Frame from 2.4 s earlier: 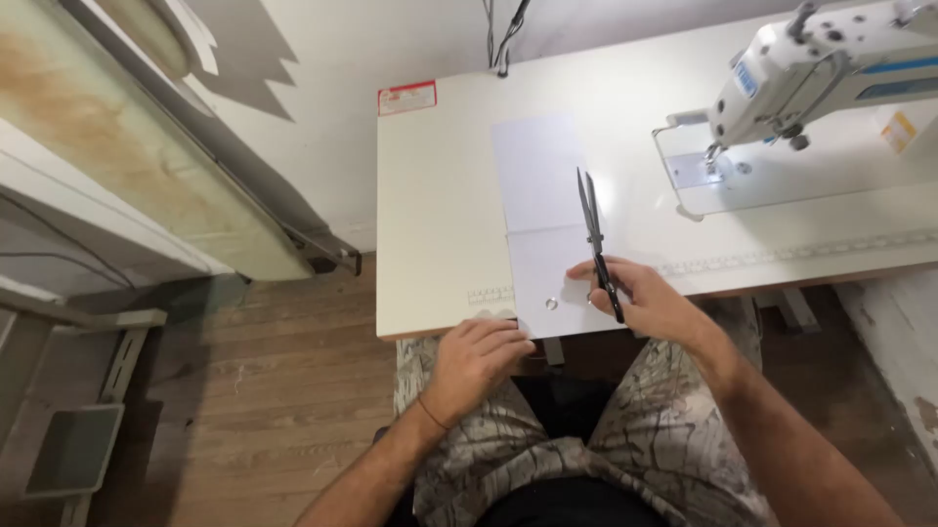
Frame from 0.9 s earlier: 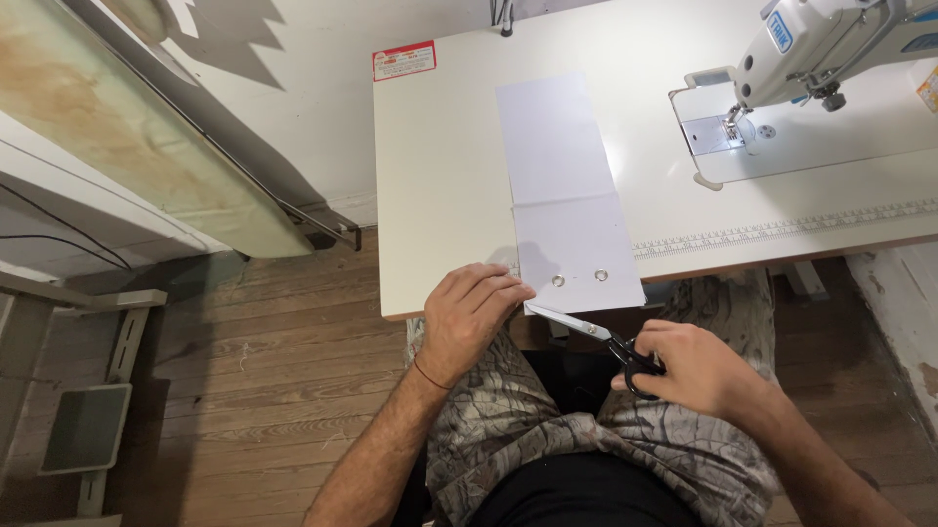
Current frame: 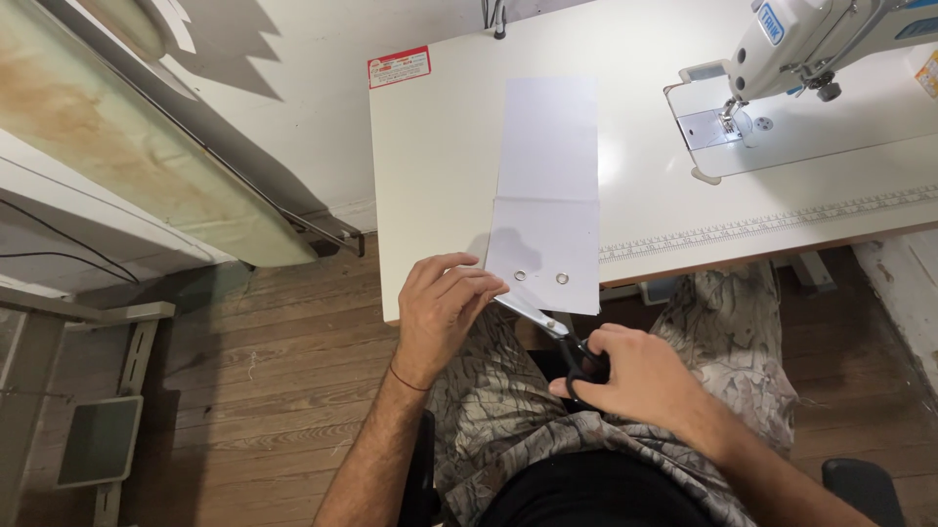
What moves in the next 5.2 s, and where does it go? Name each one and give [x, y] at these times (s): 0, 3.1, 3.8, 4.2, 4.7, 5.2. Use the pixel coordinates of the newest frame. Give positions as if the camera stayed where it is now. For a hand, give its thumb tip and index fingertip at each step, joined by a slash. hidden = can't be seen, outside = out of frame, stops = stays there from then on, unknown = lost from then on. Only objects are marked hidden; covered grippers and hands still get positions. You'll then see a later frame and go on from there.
black-handled scissors: [560, 334] hidden [683, 204] stops
white fabric strip with eyelets: [545, 199] [654, 150] [654, 150] [608, 250] [590, 305] [644, 307]
black and white fabric strip: hidden [437, 220] [321, 255] [163, 303] outside outside
left hand: [502, 284]/[500, 284] [400, 275]/[402, 268] unknown

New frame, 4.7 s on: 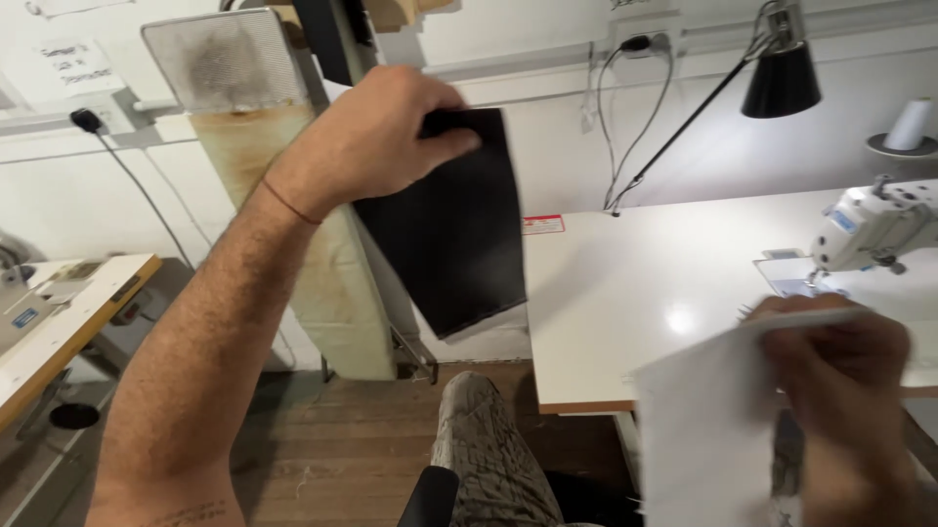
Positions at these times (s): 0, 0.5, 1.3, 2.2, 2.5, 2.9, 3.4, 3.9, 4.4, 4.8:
black-handled scissors: [796, 341] [796, 341] [796, 341] [796, 341] [796, 341] [796, 341] [796, 341] [888, 332] outside outside
white fabric strip with eyelets: [711, 432] [770, 434] [506, 370] [546, 446] [574, 442] [581, 400] [533, 232] [574, 365] [579, 409] [580, 402]
black and white fabric strip: [454, 242] [518, 217] [463, 238] [555, 328] [600, 328] [552, 284] [497, 233] [620, 313] [664, 342] [677, 352]
left hand: [467, 142]/[463, 131] [437, 51]/[497, 52] [377, 310]/[398, 263] [454, 394]/[465, 363] [504, 377]/[515, 360] [542, 357]/[547, 364] [658, 135]/[665, 132] [685, 283]/[678, 291] [720, 305]/[716, 315] [720, 307]/[719, 317]
right hand: [764, 344]/[760, 363] [865, 274]/[875, 294] [498, 262]/[498, 257] [552, 350]/[616, 376] [604, 346]/[672, 381] [685, 306]/[720, 331] [711, 253]/[712, 247] [892, 342]/[889, 331] [906, 322]/[898, 303] [835, 319]/[815, 292]

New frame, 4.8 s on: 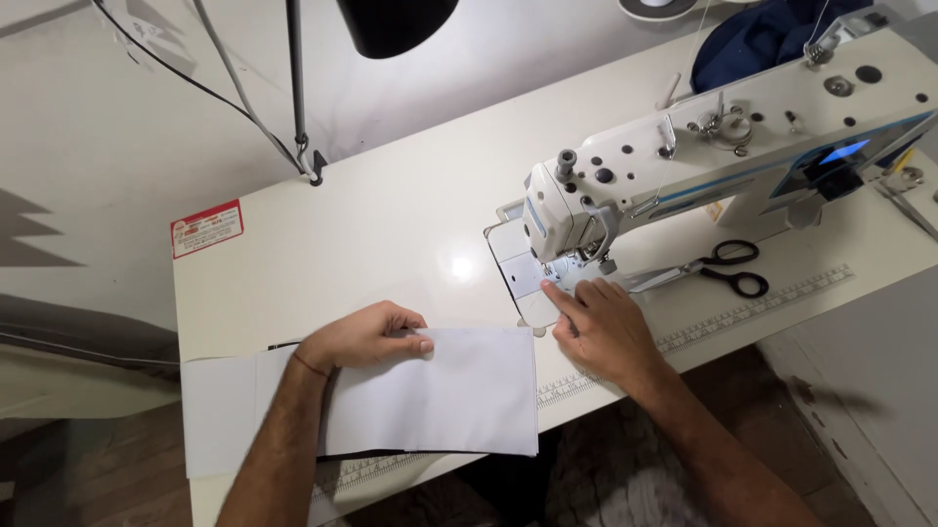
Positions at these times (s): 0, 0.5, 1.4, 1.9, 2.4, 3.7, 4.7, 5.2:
white fabric strip with eyelets: [366, 405] [374, 408] [427, 381] [417, 383] [412, 389] stops
black and white fabric strip: [366, 452] [376, 455] [431, 429] [424, 427] [419, 433] stops
left hand: [428, 349]/[433, 356] [430, 346]/[429, 355] [467, 313]/[430, 320] [459, 313]/[446, 326] stops
right hand: [563, 317]/[541, 285] [539, 307]/[532, 271] [564, 341]/[550, 302] [565, 324]/[545, 293] [566, 327]/[544, 295] [571, 339]/[559, 319] [569, 331]/[556, 316] [662, 283]/[674, 256]

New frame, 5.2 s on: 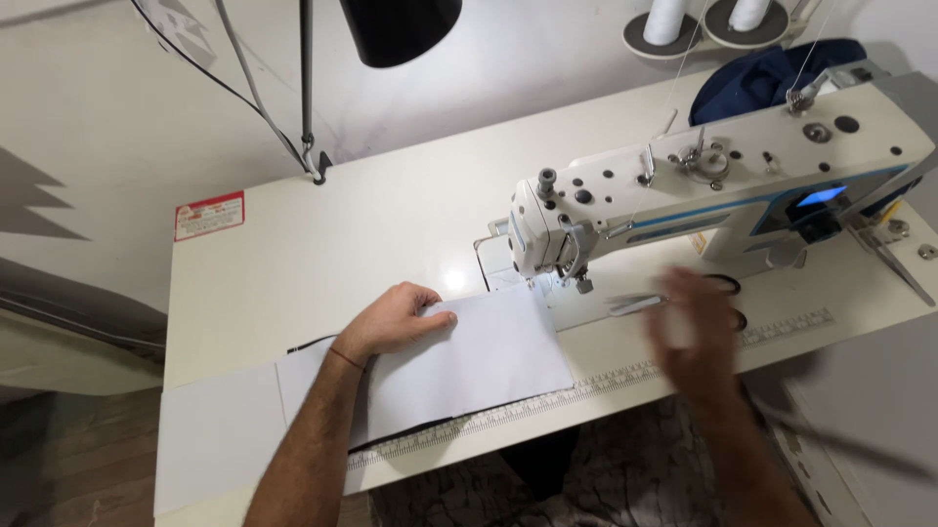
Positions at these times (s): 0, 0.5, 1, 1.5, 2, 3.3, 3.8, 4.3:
white fabric strip with eyelets: [388, 392] [383, 389] [382, 387] [383, 388] [383, 389] [378, 362] stops
black and white fabric strip: [388, 436] [387, 431] [386, 431] [386, 430] [386, 429] [384, 401] stops
left hand: [448, 316]/[429, 324] [447, 313]/[422, 325] [448, 311]/[415, 318] [447, 312]/[412, 314] [449, 310]/[417, 317] [442, 286]/[415, 298] stops
right hand: [646, 306]/[660, 281] [727, 285]/[748, 271] [727, 286]/[765, 264] [731, 284]/[757, 271] [735, 284]/[770, 266] [768, 284]/[762, 275] [766, 284]/[762, 273] [760, 287]/[788, 258]

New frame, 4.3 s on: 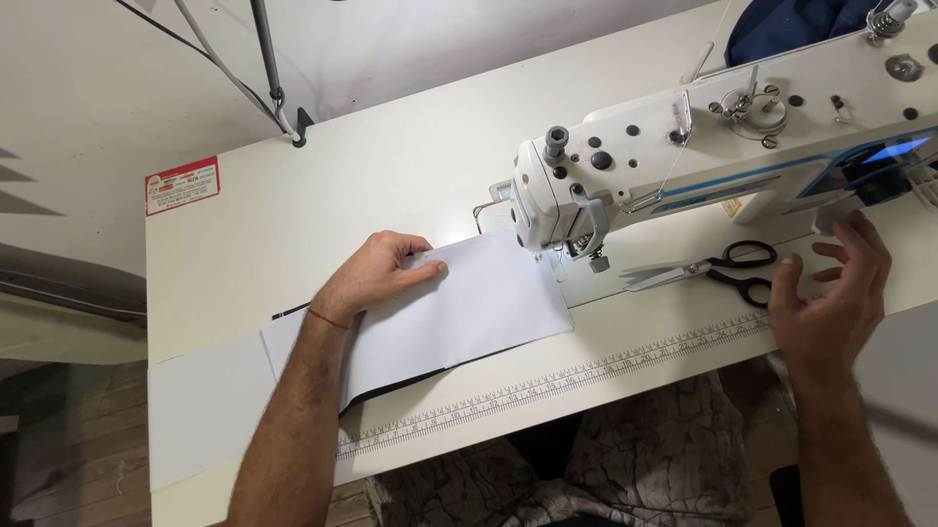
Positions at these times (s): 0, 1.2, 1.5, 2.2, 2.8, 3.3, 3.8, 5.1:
white fabric strip with eyelets: [374, 348] [370, 316] [370, 318] [367, 310] [367, 303] [367, 303] [366, 294] [362, 283]
black and white fabric strip: [378, 391] [375, 359] [375, 361] [370, 352] [371, 343] [370, 342] [369, 334] [368, 320]
left hand: [440, 266]/[407, 277] [435, 242]/[398, 253] [436, 246]/[404, 259] [429, 237]/[398, 250] [426, 228]/[400, 244] [429, 230]/[399, 243] [427, 222]/[399, 237] [423, 209]/[421, 221]
right hand: [801, 259]/[840, 227] [815, 256]/[801, 243] [811, 257]/[801, 245] [799, 264]/[835, 231] [807, 259]/[811, 236] [808, 260]/[802, 238] [805, 264]/[828, 226] [815, 256]/[799, 239]

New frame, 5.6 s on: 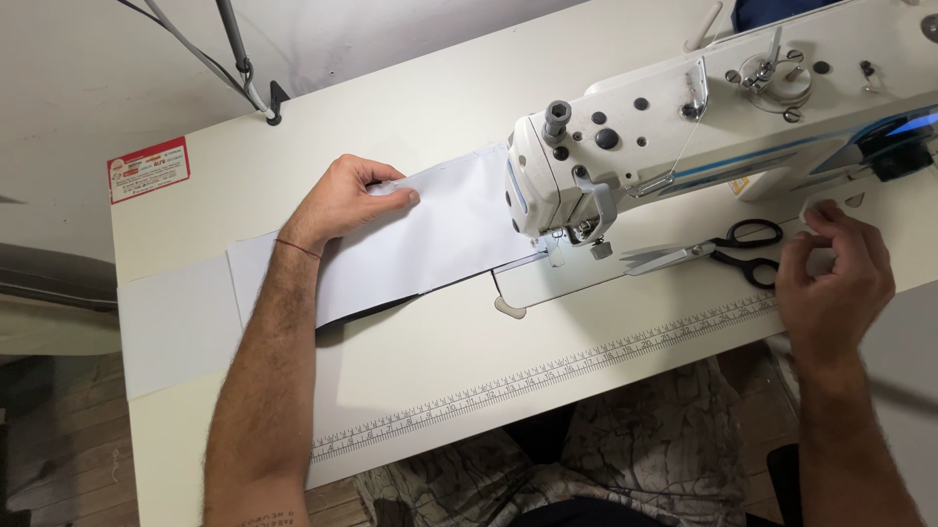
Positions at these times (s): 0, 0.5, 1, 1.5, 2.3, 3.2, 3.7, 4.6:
black-handled scissors: [706, 249] [706, 249] [706, 249] [706, 249] [715, 300] [566, 321] [534, 297] [529, 301]
white fabric strip with eyelets: [347, 275] [348, 273] [336, 303] [350, 365] [393, 392] [438, 414] [438, 392] [437, 386]
black and white fabric strip: [355, 315] [355, 314] [351, 343] [377, 396] [440, 388] [490, 405] [497, 406] [499, 415]
left hand: [414, 197]/[402, 216] [412, 193]/[402, 207] [392, 206]/[388, 216] [375, 254]/[370, 262] [367, 295]/[347, 280] [380, 338]/[377, 334] [387, 332]/[388, 340] [388, 333]/[388, 340]
right hand: [820, 235]/[810, 214] [827, 245]/[868, 214] [804, 251]/[813, 249] [764, 283]/[770, 253] [735, 352]/[747, 347] [581, 344]/[581, 388] [549, 300]/[548, 351] [536, 309]/[541, 357]

